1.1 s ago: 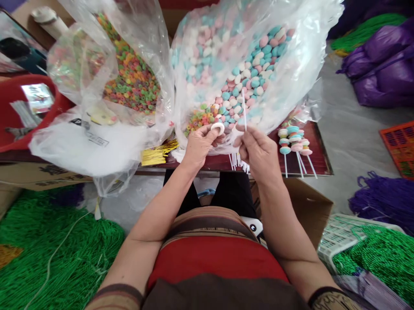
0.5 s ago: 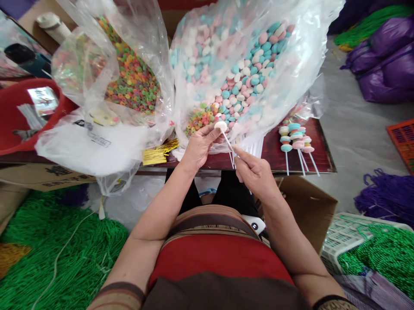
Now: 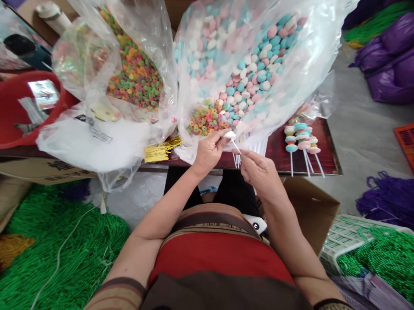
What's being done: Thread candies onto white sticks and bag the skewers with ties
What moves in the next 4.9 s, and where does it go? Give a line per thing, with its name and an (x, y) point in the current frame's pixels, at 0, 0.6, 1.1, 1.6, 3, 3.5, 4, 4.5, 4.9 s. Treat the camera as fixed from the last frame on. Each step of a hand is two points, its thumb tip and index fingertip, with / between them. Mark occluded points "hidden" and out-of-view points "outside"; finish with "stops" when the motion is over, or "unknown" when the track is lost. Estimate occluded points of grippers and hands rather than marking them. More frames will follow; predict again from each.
white stick: (239, 151) (249, 133) (251, 133) (247, 133) (248, 132) (227, 119) (238, 106) (236, 114) (236, 124)
white marshmallow: (230, 135) (249, 138) (252, 139) (248, 141) (248, 138) (225, 114) (237, 111) (237, 121) (237, 130)
orange gummy ring: hidden hidden hidden hidden hidden hidden (217, 125) (220, 130) (208, 127)
left hand: (231, 138)/(233, 130) (219, 125)/(224, 121) (207, 118)/(210, 121) (217, 118)/(217, 120) unknown
right hand: (238, 154)/(229, 154) (246, 140)/(240, 148) (251, 142)/(242, 150) (247, 143)/(239, 151) (247, 141)/(238, 149) (227, 123)/(223, 122) (225, 122)/(226, 125) (223, 132)/(223, 132) (234, 141)/(225, 147)

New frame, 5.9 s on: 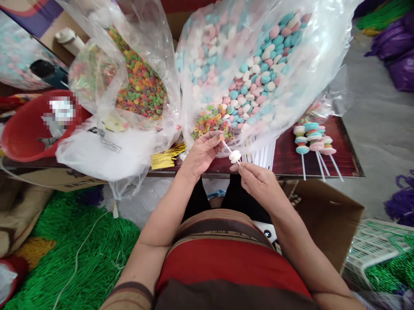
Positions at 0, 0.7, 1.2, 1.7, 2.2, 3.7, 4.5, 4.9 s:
white stick: (232, 152) (233, 155) (237, 151) (266, 132) (271, 131) (251, 120) (234, 154) (234, 154)
white marshmallow: (235, 156) (237, 159) (241, 159) (265, 142) (269, 143) (252, 130) (240, 162) (238, 160)
orange gummy ring: (222, 138) (225, 140) (237, 154) (265, 136) (270, 137) (252, 125) (236, 157) (234, 155)
left hand: (226, 133)/(221, 133) (228, 142)/(219, 135) (243, 155)/(237, 153) (233, 123)/(238, 125) (239, 125)/(240, 123) (231, 131)/(231, 134) (227, 134)/(230, 127) (229, 141)/(233, 132)
right hand: (237, 166)/(226, 170) (237, 169)/(228, 168) (238, 161)/(233, 172) (258, 149)/(252, 150) (263, 149)/(256, 150) (250, 138)/(240, 143) (242, 170)/(232, 174) (239, 169)/(229, 172)

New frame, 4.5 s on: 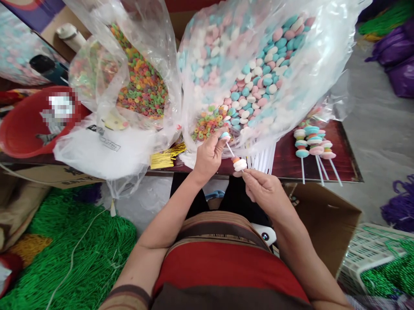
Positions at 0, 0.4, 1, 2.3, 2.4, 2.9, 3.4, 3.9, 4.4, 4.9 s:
white stick: (234, 156) (234, 156) (244, 153) (227, 126) (230, 124) (232, 125) (236, 126) (230, 155) stops
white marshmallow: (240, 164) (238, 163) (244, 157) (229, 129) (232, 128) (234, 129) (237, 130) (234, 159) stops
orange gummy ring: (236, 159) (234, 157) (243, 152) (227, 125) (230, 124) (232, 124) (235, 124) (230, 155) stops
blue and pink marshmallow: (226, 136) (228, 139) (241, 145) (223, 120) (226, 118) (229, 117) (234, 116) (226, 149) stops
yellow-green and pink gummy ring: hidden hidden hidden (215, 133) (216, 134) (224, 135) (227, 137) (217, 132) (222, 138) (227, 141)
left hand: (228, 136)/(231, 129) (230, 143)/(234, 134) (235, 152)/(244, 140) (217, 130)/(212, 131) (215, 130)/(212, 132) (223, 133)/(223, 136) (226, 136)/(219, 137) (217, 129)/(216, 129) (224, 134)/(220, 134) (229, 134)/(225, 141)
right hand: (242, 172)/(232, 177) (239, 171)/(228, 174) (242, 159)/(236, 167) (226, 138)/(227, 141) (227, 136)/(229, 141) (226, 136)/(227, 142) (229, 139)/(229, 142) (234, 166)/(225, 171) (236, 168)/(226, 172) (231, 164)/(224, 169)

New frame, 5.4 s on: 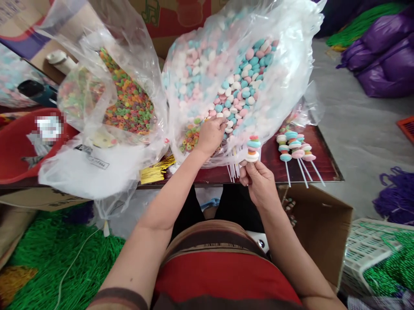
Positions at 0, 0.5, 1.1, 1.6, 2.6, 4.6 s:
white stick: (253, 152) (244, 124) (224, 121) (229, 131) (224, 136) (218, 167)
white marshmallow: (252, 156) (245, 129) (225, 123) (230, 134) (225, 139) (221, 170)
orange gummy ring: (252, 151) (244, 123) (223, 119) (229, 129) (224, 134) (217, 166)
blue and pink marshmallow: (254, 145) (242, 116) (219, 116) (228, 122) (222, 127) (213, 160)
yellow-green and pink gummy ring: (254, 138) (241, 110) (216, 112) (227, 114) (221, 119) (209, 155)
white and pastel marshmallow: hidden (215, 124) (202, 139) (216, 146) (215, 152) (205, 149)
left hand: (224, 125)/(228, 124) (217, 125)/(215, 125) (206, 137)/(202, 138) (222, 145)/(214, 143) (219, 154)/(218, 150) (193, 142)/(203, 146)
right hand: (246, 160)/(242, 166) (236, 134)/(235, 141) (223, 131)/(223, 133) (219, 141)/(220, 144) (215, 147)/(218, 151) (221, 178)/(214, 181)

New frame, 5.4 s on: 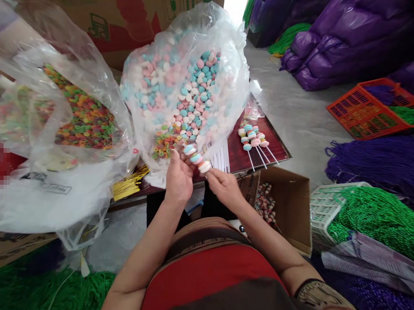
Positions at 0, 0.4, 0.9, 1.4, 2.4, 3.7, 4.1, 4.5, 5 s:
white stick: (202, 164) (245, 144) (239, 148) stops
white marshmallow: (204, 167) (244, 142) (238, 147) stops
orange gummy ring: (201, 163) (219, 153) (237, 143) stops
blue and pink marshmallow: (196, 158) (240, 137) (235, 140) stops
yellow-green and pink gummy ring: (193, 154) hidden hidden hidden hidden hidden hidden hidden (229, 138)
white and pastel marshmallow: (190, 150) (236, 132) (232, 134) (232, 134) (232, 134) (232, 134) hidden hidden hidden
white stick: hidden hidden hidden (225, 156) (234, 158) (215, 147) (197, 130) (204, 122) (200, 131)
white marshmallow: hidden hidden hidden hidden hidden hidden (178, 125) (178, 136) (184, 147)
left hand: (171, 144)/(185, 145) (188, 154)/(190, 151) (210, 168)/(216, 166) (217, 169)/(222, 165) (219, 168)/(221, 164) (187, 135)/(192, 133) (178, 132)/(182, 133) (178, 136)/(179, 136) (183, 151)/(183, 147)
right hand: (207, 172)/(202, 178) (249, 148)/(244, 150) (230, 162)/(228, 157) (227, 158)/(227, 158) (232, 166)/(235, 171) (212, 153)/(206, 152) (198, 136)/(196, 134) (194, 127)/(196, 134) unknown

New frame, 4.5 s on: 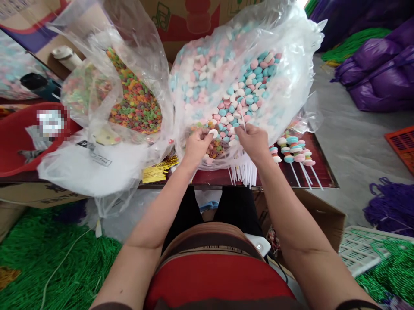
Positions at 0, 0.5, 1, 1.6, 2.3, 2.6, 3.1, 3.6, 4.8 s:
white stick: (245, 125) (240, 134) (235, 144) (229, 170) (231, 172) (228, 170) (250, 155) (247, 158) (233, 164)
white marshmallow: (213, 133) (220, 147) (217, 153) (219, 153) (228, 163) (229, 165) (252, 160) (249, 165) (235, 167)
left hand: (213, 134)/(213, 133) (218, 150)/(218, 146) (220, 150)/(216, 148) (222, 153)/(220, 149) (227, 164)/(230, 158) (228, 166)/(232, 162) (217, 147)/(222, 150) (219, 144)/(219, 146) (228, 158)/(230, 150)

